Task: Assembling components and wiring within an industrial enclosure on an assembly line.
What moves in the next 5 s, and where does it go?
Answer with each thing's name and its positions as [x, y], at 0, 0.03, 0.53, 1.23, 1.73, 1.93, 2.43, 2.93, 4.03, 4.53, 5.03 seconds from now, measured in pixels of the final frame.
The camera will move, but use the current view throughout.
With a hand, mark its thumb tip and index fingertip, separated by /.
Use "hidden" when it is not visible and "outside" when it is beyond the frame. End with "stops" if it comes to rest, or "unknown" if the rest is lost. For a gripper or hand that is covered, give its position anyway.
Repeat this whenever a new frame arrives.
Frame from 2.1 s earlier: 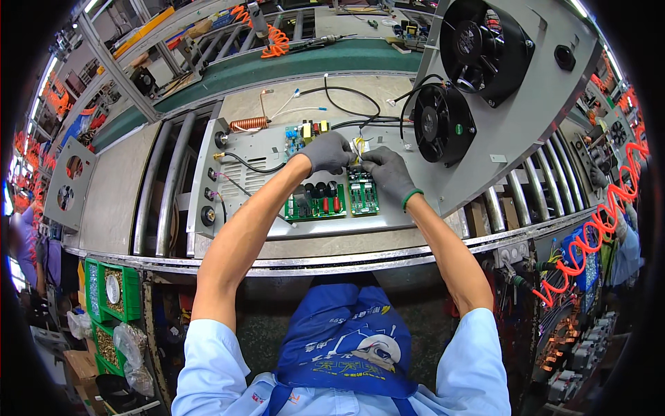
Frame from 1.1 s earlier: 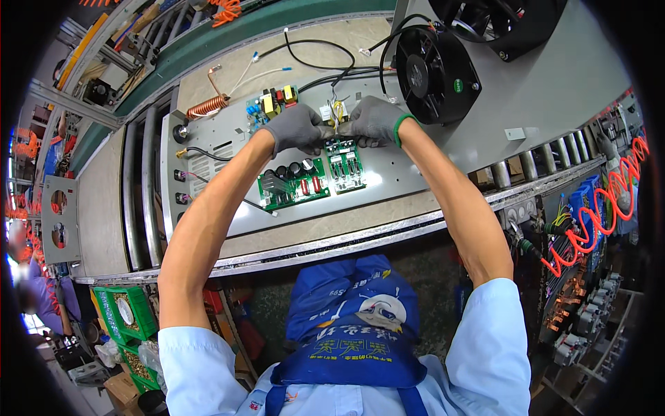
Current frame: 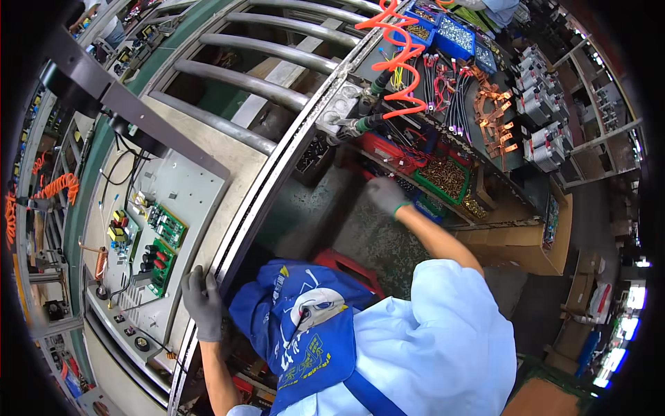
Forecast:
red and black twisted wire with white connectors: hidden hidden hidden hidden hidden [463, 196] [381, 185] [226, 257] [198, 207] [204, 200] [191, 260]
left hand: [203, 274]/[193, 266] [206, 275]/[197, 267] [207, 277]/[199, 270] [207, 275]/[200, 268] [212, 276]/[204, 268] [213, 277]/[206, 269] [247, 276]/[233, 261] [210, 274]/[212, 263] [196, 283]/[181, 277] stops
right hand: [363, 192]/[360, 189] [378, 181]/[376, 178] [416, 149]/[411, 140] [442, 151]/[444, 153] [467, 201]/[469, 197] [467, 186]/[467, 177] [384, 193]/[386, 190] [225, 267]/[218, 257] [139, 223]/[138, 221] [140, 223]/[140, 222] [151, 256]/[146, 247]

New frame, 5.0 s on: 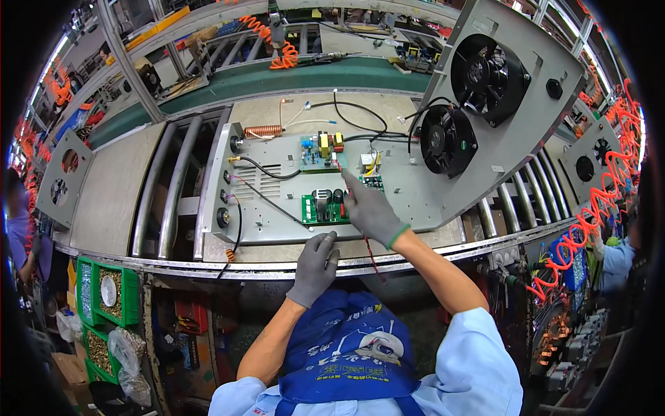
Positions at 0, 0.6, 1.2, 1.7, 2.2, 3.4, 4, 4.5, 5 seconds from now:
red and black twisted wire with white connectors: [366, 237] [356, 220] stops
long black cable with white connector: [366, 109] [366, 109] [322, 125] [388, 227] stops
black cable with small white plug: [355, 125] [355, 125] [355, 125] [355, 125] [341, 127] [334, 135] [334, 130] [344, 122] [363, 131]
right hand: [345, 198]/[342, 186] [342, 149]/[347, 137] [331, 147]/[325, 142] [339, 158]/[332, 154] [355, 127]/[350, 126] [351, 137]/[341, 134] [348, 130]/[339, 128] [358, 119]/[348, 117] [356, 154]/[351, 140]

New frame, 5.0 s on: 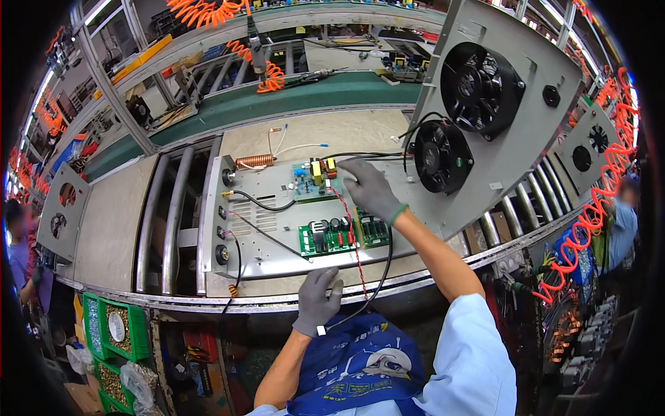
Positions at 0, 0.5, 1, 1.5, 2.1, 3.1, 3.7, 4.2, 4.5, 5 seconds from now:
black fan lead wire: [418, 126] [418, 126] [418, 126] [418, 126] [417, 125] [422, 81] [425, 89] [426, 86] [417, 90] hidden
left hand: [340, 283]/[336, 270] [328, 280]/[327, 270] [218, 276]/[197, 263] [220, 271]/[194, 261] [411, 117]/[406, 126] [418, 86]/[419, 84] [418, 99]/[416, 100] [420, 99]/[415, 94] [403, 109]/[401, 90] [232, 303]/[214, 290]
right hand: [350, 179]/[344, 164] [396, 207]/[397, 188] [440, 233]/[441, 227] [448, 227]/[448, 220] [430, 250]/[431, 245] [431, 256]/[431, 250] [430, 254]/[431, 248] [430, 252]/[430, 246] [430, 250]/[430, 244] [433, 239]/[434, 227]

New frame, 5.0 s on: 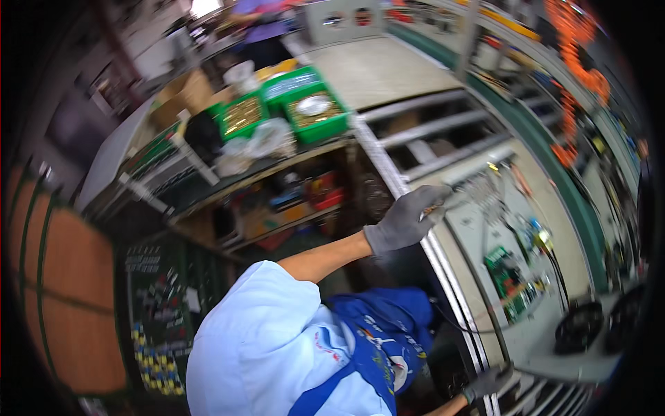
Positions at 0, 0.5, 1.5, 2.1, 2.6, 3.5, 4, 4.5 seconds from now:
large green circuit board and heatsink module with black shroud: [171, 156] [171, 156] [167, 156] [162, 196] [267, 190] [567, 227] [565, 236] [559, 238]
left hand: [438, 211]/[444, 191] [136, 163]/[125, 164] [133, 162]/[129, 174] [120, 219]/[117, 214] [162, 172]/[168, 158] [534, 147]/[531, 152] [537, 153]/[535, 159] [538, 154]/[534, 160]
right hand: [502, 366]/[511, 363] [523, 342]/[539, 338] [189, 128]/[209, 127] [209, 175]/[218, 161] [369, 251]/[397, 220] [612, 295]/[608, 298] [611, 295]/[605, 300] [607, 286]/[599, 291]

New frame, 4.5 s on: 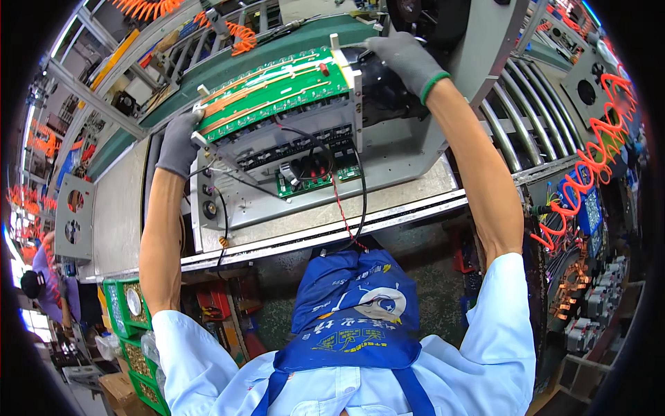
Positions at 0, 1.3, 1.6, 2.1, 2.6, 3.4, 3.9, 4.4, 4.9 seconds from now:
large green circuit board and heatsink module with black shroud: [286, 102] [297, 100] [293, 98] [291, 101] [291, 101] [297, 123] [254, 148] [281, 136] [305, 126]
left hand: [199, 107]/[205, 112] [203, 103]/[213, 101] [209, 108]/[215, 100] [224, 177]/[207, 167] [270, 181]/[259, 183] [272, 173]/[260, 185] [266, 162]/[256, 170] [266, 161]/[257, 168] [269, 163]/[260, 172]
right hand: [362, 43]/[369, 52] [428, 148]/[427, 144] [434, 146]/[434, 140] [410, 193]/[419, 175] [361, 153]/[374, 153] [366, 147]/[377, 142] [365, 143]/[374, 136] [379, 118]/[381, 104] [376, 119]/[378, 107]

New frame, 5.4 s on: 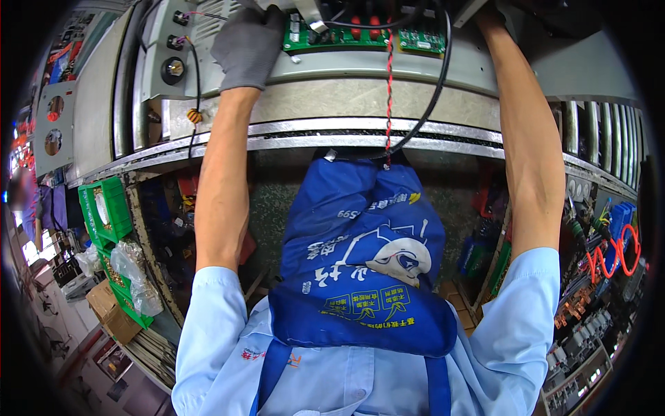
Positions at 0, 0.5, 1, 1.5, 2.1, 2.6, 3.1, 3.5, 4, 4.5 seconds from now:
left hand: [278, 9]/[261, 21] [281, 8]/[270, 16] outside outside outside outside outside outside outside [202, 29]/[196, 18]
right hand: outside outside outside outside outside [446, 39]/[455, 38] [428, 25]/[435, 22] [439, 46]/[454, 36] [594, 270]/[595, 268] [616, 213]/[618, 211]

